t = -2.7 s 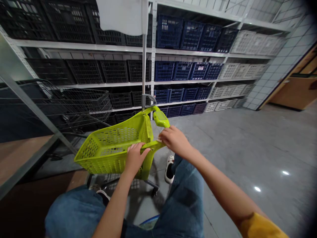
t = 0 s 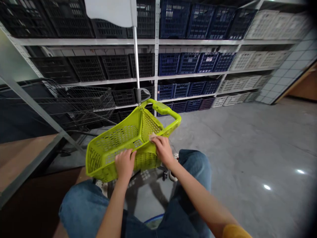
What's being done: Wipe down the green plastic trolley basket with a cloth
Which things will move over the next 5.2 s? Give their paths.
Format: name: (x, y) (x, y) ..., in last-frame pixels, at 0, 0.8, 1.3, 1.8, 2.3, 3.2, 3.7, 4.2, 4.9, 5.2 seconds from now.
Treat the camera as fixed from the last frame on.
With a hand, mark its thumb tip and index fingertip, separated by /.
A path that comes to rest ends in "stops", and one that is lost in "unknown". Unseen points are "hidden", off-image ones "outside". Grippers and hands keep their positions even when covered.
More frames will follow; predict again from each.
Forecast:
green plastic shopping trolley: (129, 140) (129, 141) (120, 140) (121, 141) (123, 141) (124, 142) (125, 141) stops
small beige cloth: (153, 138) (160, 139) (152, 134) (150, 137) (148, 147) (148, 144) (145, 142) (143, 143) (162, 126) (138, 141)
left hand: (136, 151)/(133, 151) (132, 151)/(130, 151) (123, 150)/(119, 150) (123, 149)/(120, 150) (124, 153)/(124, 152) (128, 152)/(129, 149) stops
right hand: (158, 143)/(152, 139) (163, 144)/(159, 141) (155, 140)/(151, 137) (150, 141)/(148, 137) (149, 147)/(148, 141) (152, 147)/(148, 140) (149, 146)/(144, 140) (148, 146)/(142, 140) (164, 128)/(161, 122) (139, 148)/(134, 143)

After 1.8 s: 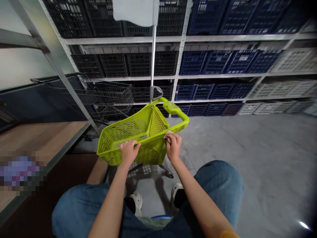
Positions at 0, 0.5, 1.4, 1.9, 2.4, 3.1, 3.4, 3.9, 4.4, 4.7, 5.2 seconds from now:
green plastic shopping trolley: (139, 136) (140, 137) (142, 138) (143, 137) (143, 138) (143, 138) (144, 137) (143, 137) (143, 134) (144, 129) (143, 127)
small beige cloth: (168, 137) (165, 146) (165, 144) (163, 140) (161, 142) (182, 127) (155, 138) (170, 157) (163, 142) stops
left hand: (140, 144)/(137, 144) (141, 147)/(140, 147) (145, 147)/(145, 145) (146, 148)/(146, 145) (146, 148)/(146, 146) (147, 148)/(147, 146) (146, 148)/(146, 145) (147, 148)/(146, 145) (146, 144)/(145, 141) (145, 140)/(145, 138) (142, 140)/(146, 134)
right hand: (168, 141)/(166, 137) (166, 146)/(165, 140) (169, 147)/(166, 140) (166, 145)/(161, 139) (166, 145)/(161, 138) (185, 130)/(182, 123) (156, 146)/(152, 139) (173, 156)/(171, 153) (165, 144)/(163, 139) stops

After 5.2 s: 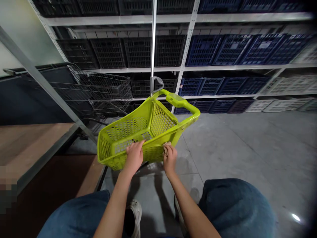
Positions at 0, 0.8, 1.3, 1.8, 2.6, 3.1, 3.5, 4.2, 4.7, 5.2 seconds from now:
green plastic shopping trolley: (142, 133) (143, 133) (142, 133) (141, 133) (140, 132) (140, 129) stops
small beige cloth: (166, 148) (160, 146) (165, 133) (162, 135) (164, 142) (165, 153) (161, 145) (158, 143) (160, 143) (163, 148)
left hand: (140, 150)/(145, 141) (134, 151)/(136, 144) (134, 151)/(135, 147) (134, 151)/(135, 147) (138, 147)/(135, 143) (149, 140)/(146, 133) (149, 140)/(146, 132) (137, 144)/(136, 139) stops
right hand: (167, 151)/(165, 145) (158, 150)/(157, 143) (162, 141)/(161, 133) (159, 142)/(158, 137) (165, 146)/(164, 142) (165, 153)/(165, 151) (158, 148)/(157, 144) (154, 145)/(155, 143) (159, 143)/(158, 142) (162, 149)/(161, 148)

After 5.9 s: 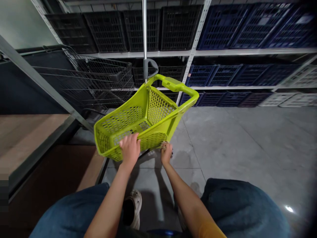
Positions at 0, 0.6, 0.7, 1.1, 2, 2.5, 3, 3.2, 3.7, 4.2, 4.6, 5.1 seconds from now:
green plastic shopping trolley: (141, 121) (144, 121) (145, 122) (150, 124) (151, 123) (152, 124) (156, 125) (156, 125) (154, 124) stops
small beige cloth: (164, 147) (166, 132) (156, 135) (164, 132) (161, 133) (166, 132) (176, 135) (151, 153) (157, 151) (155, 152) (158, 146) (160, 144)
left hand: (139, 140)/(138, 134) (143, 140)/(143, 134) (145, 141)/(145, 135) (150, 143)/(152, 135) (131, 151)/(131, 148) (133, 153)/(135, 150) (140, 153)/(141, 150) (140, 154)/(140, 151) (139, 155)/(140, 151) (140, 155)/(139, 151) (140, 156)/(140, 152) (137, 155)/(137, 151)
right hand: (163, 148)/(161, 147) (164, 136)/(164, 132) (158, 136)/(157, 131) (164, 139)/(159, 131) (157, 134)/(153, 133) (163, 136)/(159, 132) (174, 139)/(171, 134) (153, 154)/(150, 150) (158, 151)/(156, 149) (159, 152)/(157, 151) (158, 150)/(156, 149) (161, 147)/(160, 145)

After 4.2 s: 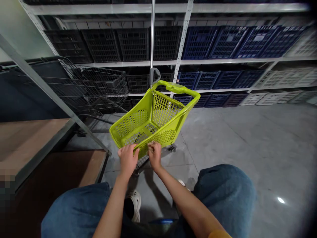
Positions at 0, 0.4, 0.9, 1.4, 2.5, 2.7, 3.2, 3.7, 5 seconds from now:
small beige cloth: (151, 146) (153, 141) (155, 138) (152, 153) (164, 131) (157, 150) (160, 135) (159, 140) (141, 148)
left hand: (138, 149)/(137, 146) (138, 149)/(137, 147) (135, 149)/(134, 146) (135, 149)/(134, 146) (136, 149)/(136, 147) (136, 150)/(136, 147) (140, 151)/(140, 147) (142, 153)/(145, 146) (137, 155)/(139, 153)
right hand: (154, 146)/(152, 145) (153, 144)/(151, 144) (156, 141)/(154, 139) (154, 152)/(153, 151) (163, 135)/(163, 134) (160, 148)/(159, 148) (159, 140)/(158, 138) (158, 145)/(156, 142) (141, 155)/(137, 152)

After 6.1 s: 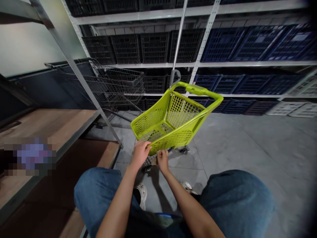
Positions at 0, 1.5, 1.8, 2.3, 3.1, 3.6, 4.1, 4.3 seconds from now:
small beige cloth: (159, 155) (151, 157) (148, 149) (149, 148) (159, 142) (159, 150) (165, 150) (163, 147)
left hand: (150, 148)/(152, 145) (142, 149)/(145, 146) (142, 148)/(145, 146) (142, 148)/(147, 145) (149, 149)/(146, 148) (154, 151)/(152, 152) (159, 152)/(156, 152) (157, 151)/(155, 152)
right hand: (159, 154)/(160, 156) (151, 162)/(147, 160) (146, 155)/(142, 152) (148, 154)/(144, 151) (162, 145)/(160, 141) (161, 152)/(160, 150) (167, 154)/(163, 149) (166, 153)/(161, 147)

